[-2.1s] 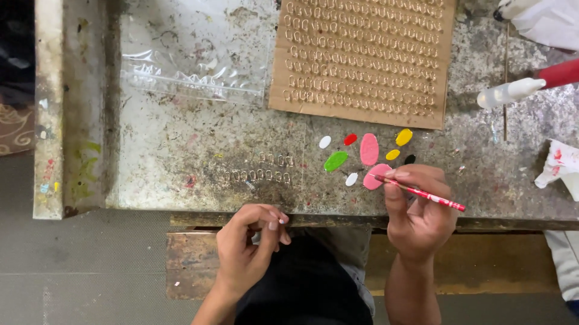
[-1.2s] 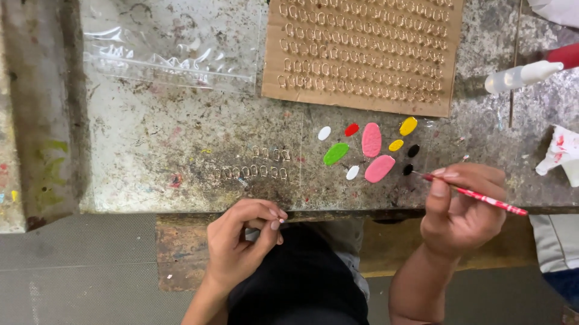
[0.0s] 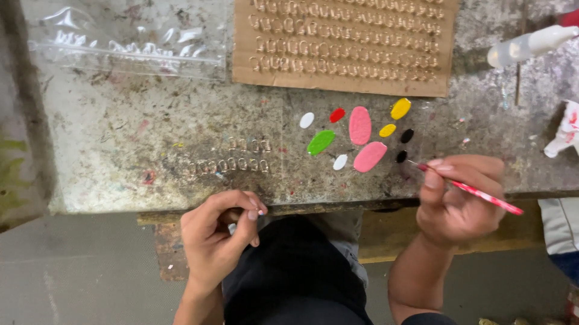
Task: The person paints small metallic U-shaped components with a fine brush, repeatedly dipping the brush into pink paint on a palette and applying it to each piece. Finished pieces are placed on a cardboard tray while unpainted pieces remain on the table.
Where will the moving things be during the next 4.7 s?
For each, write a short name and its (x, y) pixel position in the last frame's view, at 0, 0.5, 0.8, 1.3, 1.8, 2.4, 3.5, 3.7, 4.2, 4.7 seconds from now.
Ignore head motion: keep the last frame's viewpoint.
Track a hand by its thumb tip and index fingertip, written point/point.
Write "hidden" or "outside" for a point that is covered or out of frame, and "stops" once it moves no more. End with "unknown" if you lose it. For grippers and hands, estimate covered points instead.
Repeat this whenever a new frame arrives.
red and white fine paintbrush: (466, 188) (322, 235) (313, 232) (309, 231) (308, 232) (308, 232) (457, 178) (453, 176) (483, 212) (320, 234)
right hand: (437, 170)/(447, 172) (283, 222)/(294, 224) (277, 217)/(288, 219) (277, 218)/(284, 218) (276, 219)/(283, 218) (278, 220)/(284, 219) (421, 156)/(429, 163) (419, 155)/(427, 162) (438, 191)/(455, 192) (284, 224)/(294, 222)

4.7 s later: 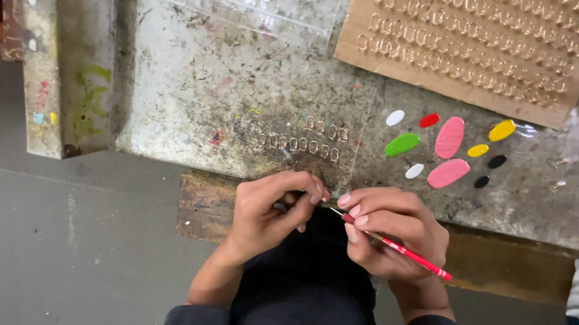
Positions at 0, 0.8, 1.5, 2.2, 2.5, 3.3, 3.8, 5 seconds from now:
red and white fine paintbrush: (391, 244) (376, 237) stops
right hand: (350, 221)/(362, 223) (341, 217)/(350, 217) stops

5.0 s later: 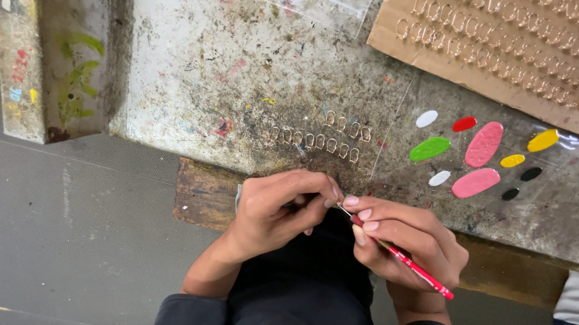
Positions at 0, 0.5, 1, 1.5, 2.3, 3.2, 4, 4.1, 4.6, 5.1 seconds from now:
red and white fine paintbrush: (396, 253) (396, 252) (398, 253) (398, 252) (398, 252) (400, 254) (484, 281) (535, 289) outside outside
right hand: (359, 228)/(371, 229) (359, 228)/(370, 228) (361, 227)/(372, 228) (361, 225)/(373, 227) (360, 227)/(372, 227) (361, 229)/(373, 228) (458, 248)/(475, 260) (517, 250)/(532, 271) outside outside

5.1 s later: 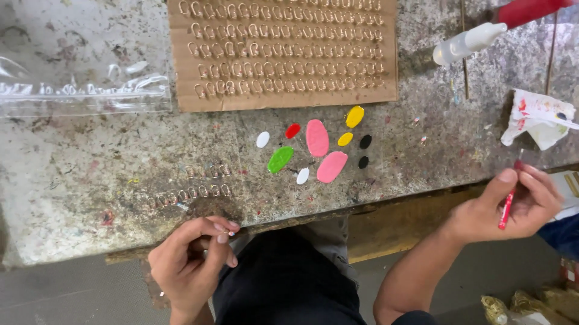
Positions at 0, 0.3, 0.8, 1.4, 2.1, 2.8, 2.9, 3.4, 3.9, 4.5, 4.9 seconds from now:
red and white fine paintbrush: (510, 192) (442, 211) (358, 168) (337, 145) (304, 241) (282, 253) stops
left hand: (222, 227)/(222, 235) (226, 234)/(225, 241) (230, 234)/(224, 245) (232, 232)/(218, 244) (228, 234)/(214, 244) (226, 237)/(216, 240) stops
right hand: (511, 177)/(520, 179) (424, 189)/(433, 190) (330, 158)/(341, 157) (308, 137)/(317, 135) (282, 235)/(285, 236) (252, 241)/(259, 241) stops

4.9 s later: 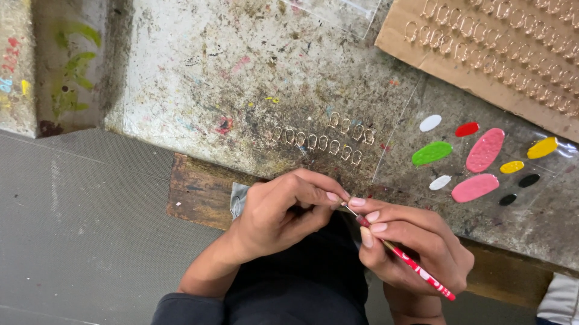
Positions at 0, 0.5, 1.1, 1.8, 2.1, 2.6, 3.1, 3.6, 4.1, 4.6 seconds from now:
red and white fine paintbrush: (401, 254) (399, 254) (399, 254) (399, 254) (399, 257) (411, 268) (412, 269) (422, 276) (470, 299) (467, 285)
small metallic U-shaped component: (344, 203) (343, 203) (343, 203) (343, 204) (343, 204) (339, 213) (338, 215) (349, 214) (356, 210) (358, 208)
left hand: (333, 205)/(328, 202) (332, 206)/(326, 202) (332, 204)/(326, 203) (332, 204)/(325, 203) (332, 205)/(328, 202) (329, 205)/(331, 206) (328, 206)/(332, 203) (335, 208)/(335, 213) (345, 210)/(344, 207) (346, 208)/(345, 209)
right hand: (368, 226)/(379, 229) (368, 227)/(378, 229) (367, 226)/(378, 230) (366, 228)/(377, 230) (367, 230)/(378, 234) (383, 238)/(392, 240) (380, 237)/(395, 239) (389, 247)/(407, 245) (443, 263)/(454, 260) (441, 251)/(454, 252)

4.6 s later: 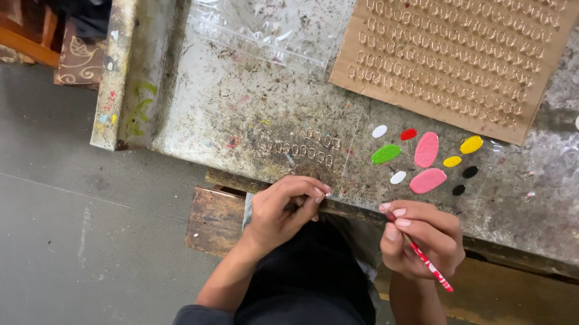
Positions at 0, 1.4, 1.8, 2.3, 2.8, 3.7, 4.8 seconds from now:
red and white fine paintbrush: (417, 250) (422, 253) outside outside (487, 215) (469, 196) (362, 224)
small metallic U-shaped component: (327, 194) (329, 195) (326, 197) (320, 197) (313, 206) (314, 199) (312, 201)
left hand: (319, 196)/(317, 195) (320, 196)/(318, 197) (317, 197)/(316, 194) (313, 194)/(311, 197) (306, 198)/(307, 203) (310, 192)/(311, 193) (305, 196)/(310, 192)
right hand: (395, 225)/(405, 225) (400, 228)/(417, 233) outside outside (458, 192)/(477, 194) (436, 174)/(452, 174) (329, 205)/(339, 210)

